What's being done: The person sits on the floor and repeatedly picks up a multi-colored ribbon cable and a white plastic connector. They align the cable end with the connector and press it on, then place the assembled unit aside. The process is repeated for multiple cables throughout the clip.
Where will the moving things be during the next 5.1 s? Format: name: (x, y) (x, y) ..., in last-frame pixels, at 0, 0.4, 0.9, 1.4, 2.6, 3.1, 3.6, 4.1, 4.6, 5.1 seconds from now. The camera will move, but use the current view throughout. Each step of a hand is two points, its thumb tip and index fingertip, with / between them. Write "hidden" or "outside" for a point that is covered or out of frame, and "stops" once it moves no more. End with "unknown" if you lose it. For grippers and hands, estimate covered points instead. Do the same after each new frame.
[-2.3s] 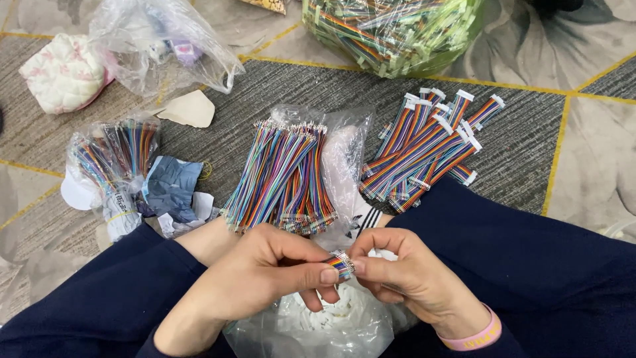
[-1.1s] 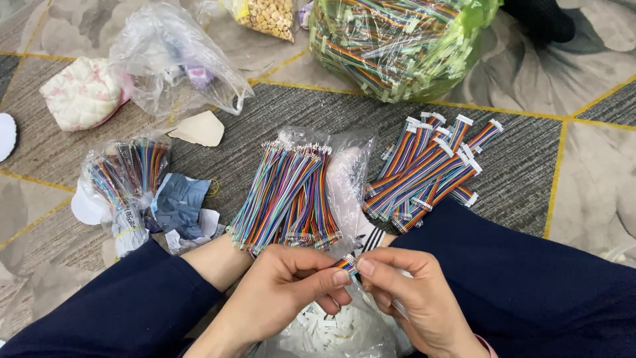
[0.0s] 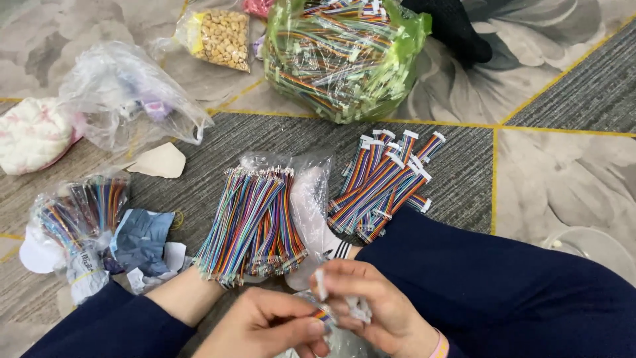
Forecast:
rainbow ribbon cable: (320, 318) (319, 304) (311, 324) (308, 313) (302, 312) (300, 308) (298, 304) (296, 293) stops
white plastic connector: (320, 283) (311, 277) (308, 303) (325, 297) (319, 300) (315, 300) (312, 296) (307, 286) (305, 284) (309, 279)
handful of white plastic connectors: (358, 309) (341, 308) (343, 293) (356, 286) (353, 288) (351, 288) (348, 287) (342, 287) (342, 286) (345, 279)
left hand: (313, 332)/(327, 331) (312, 318)/(324, 323) (303, 339)/(308, 348) (307, 323)/(306, 339) (300, 321)/(299, 336) (297, 320)/(294, 334) (297, 312)/(294, 326) (296, 302)/(283, 328) (288, 301)/(286, 319) (289, 294)/(294, 287)
right hand: (326, 281)/(316, 284) (320, 276)/(305, 277) (324, 313)/(316, 305) (336, 305)/(324, 298) (330, 309)/(320, 302) (326, 307)/(316, 302) (320, 304)/(313, 298) (310, 295)/(305, 291) (309, 295)/(305, 290) (316, 288)/(311, 282)

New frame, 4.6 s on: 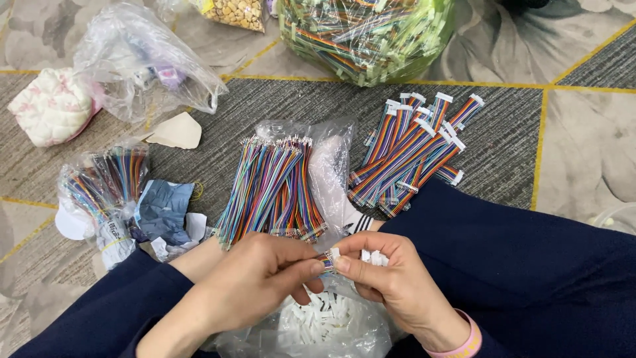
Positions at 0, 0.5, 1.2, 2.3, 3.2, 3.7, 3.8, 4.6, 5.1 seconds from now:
rainbow ribbon cable: (320, 264) (323, 261) (315, 277) (326, 269) (327, 276) (319, 269) stops
left hand: (316, 272)/(314, 290) (318, 267)/(323, 258) (308, 272)/(316, 270) (313, 271)/(310, 271) (315, 276)/(310, 278) (311, 271)/(293, 292) (312, 269)/(291, 291) (314, 279)/(304, 295) (317, 274)/(305, 291)

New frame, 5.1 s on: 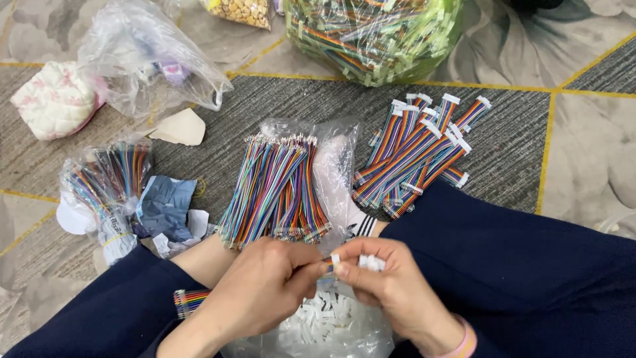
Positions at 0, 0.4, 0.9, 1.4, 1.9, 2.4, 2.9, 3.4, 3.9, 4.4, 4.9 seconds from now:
rainbow ribbon cable: (323, 267) (311, 268) (304, 267) (300, 268) (259, 256) (256, 260) (250, 268) (415, 184) (443, 174) stops
white plastic connector: (335, 261) (335, 260) (333, 257) (338, 251) (346, 241) (341, 243) (351, 232) (460, 148) (483, 155) stops
handful of white plastic connectors: (372, 263) (369, 261) (367, 262) (373, 256) (380, 256) (378, 252) (393, 254) (464, 215) (404, 231) (373, 259) (352, 291)
left hand: (319, 273)/(307, 290) (312, 273)/(304, 278) (312, 272)/(306, 277) (320, 270)/(317, 271) (321, 278)/(329, 255) (330, 269)/(335, 247) (338, 260)/(341, 247) (377, 196)/(381, 161) (255, 243)/(245, 229) (236, 247)/(237, 226) (304, 280)/(301, 251)
right hand: (338, 270)/(334, 266) (338, 268)/(332, 265) (337, 267)/(331, 258) (345, 260)/(337, 253) (355, 247)/(344, 240) (349, 249)/(342, 243) (366, 239)/(356, 232) (474, 179)/(451, 173) (394, 196)/(373, 193) (348, 230)/(330, 233) (321, 262)/(319, 277)

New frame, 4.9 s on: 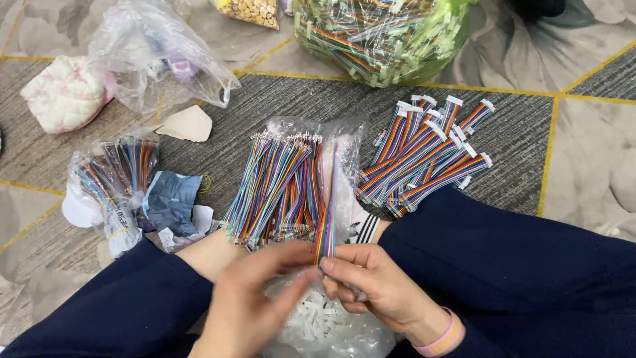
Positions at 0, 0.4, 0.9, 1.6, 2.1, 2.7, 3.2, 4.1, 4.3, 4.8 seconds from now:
rainbow ribbon cable: (326, 214) (311, 210) (291, 231) (325, 310) (333, 318) (332, 304) (348, 293) (330, 269) (337, 274) (332, 279)
handful of white plastic connectors: (358, 293) (358, 282) (355, 293) (405, 258) (399, 261) hidden hidden (383, 267) (382, 257) (382, 266)
left hand: (311, 281)/(309, 252) (329, 276)/(341, 261) (283, 217)/(304, 220) (355, 275)/(367, 282) (358, 287)/(370, 292) (359, 264)/(372, 275) (344, 263)/(357, 269) (325, 285)/(334, 296) (334, 289)/(333, 306) (336, 285)/(347, 292)
right hand: (327, 264)/(325, 278) (330, 290)/(319, 298) (326, 307)/(314, 310) (369, 253)/(354, 253) (358, 257)/(342, 267) (370, 245)/(352, 245) (382, 244)/(367, 246) (379, 248)/(358, 226) (367, 256)/(353, 222) (352, 269)/(337, 263)

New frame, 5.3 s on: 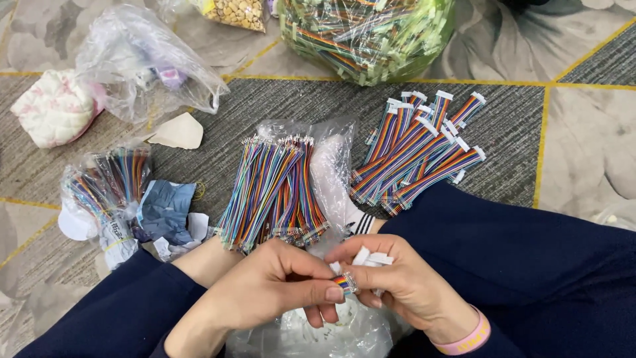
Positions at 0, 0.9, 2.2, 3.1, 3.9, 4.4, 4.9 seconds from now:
rainbow ribbon cable: (336, 285) (289, 299) (322, 275) (316, 269) (311, 278) (311, 268) (319, 263)
handful of white plastic connectors: (373, 262) (389, 259) (380, 261) (374, 259) (380, 256) (372, 261) (370, 257)
left hand: (336, 293)/(339, 307) (327, 287)/(324, 304) (321, 287)/(316, 299) (311, 277)/(307, 294) (311, 271)/(314, 289) (319, 272)/(307, 293) (320, 275)/(311, 289)
right hand: (347, 275)/(332, 263) (356, 268)/(340, 263) (345, 277)/(335, 271) (337, 269)/(331, 266) (344, 270)/(336, 266) (340, 270)/(334, 267) (337, 265)/(336, 264)

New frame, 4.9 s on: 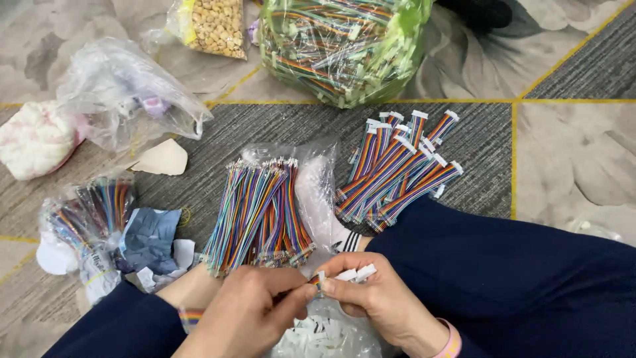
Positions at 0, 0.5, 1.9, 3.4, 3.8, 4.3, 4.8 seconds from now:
rainbow ribbon cable: (306, 284) (275, 293) (256, 291) hidden hidden hidden hidden
handful of white plastic connectors: (356, 274) (357, 275) (360, 271) (396, 240) (391, 241) (379, 252) (354, 277)
rainbow ribbon cable: hidden hidden hidden hidden (255, 212) (251, 212) (230, 231)
left hand: (307, 296)/(300, 312) (301, 286)/(294, 296) (301, 289)/(292, 294) (189, 126)/(161, 94) (245, 259)/(240, 252) (230, 256)/(231, 249) (214, 260)/(220, 244)
right hand: (324, 285)/(323, 283) (324, 286)/(320, 283) (335, 279)/(327, 268) (393, 212)/(380, 205) (395, 200)/(388, 222) (369, 228)/(354, 219) (338, 250)/(323, 257)

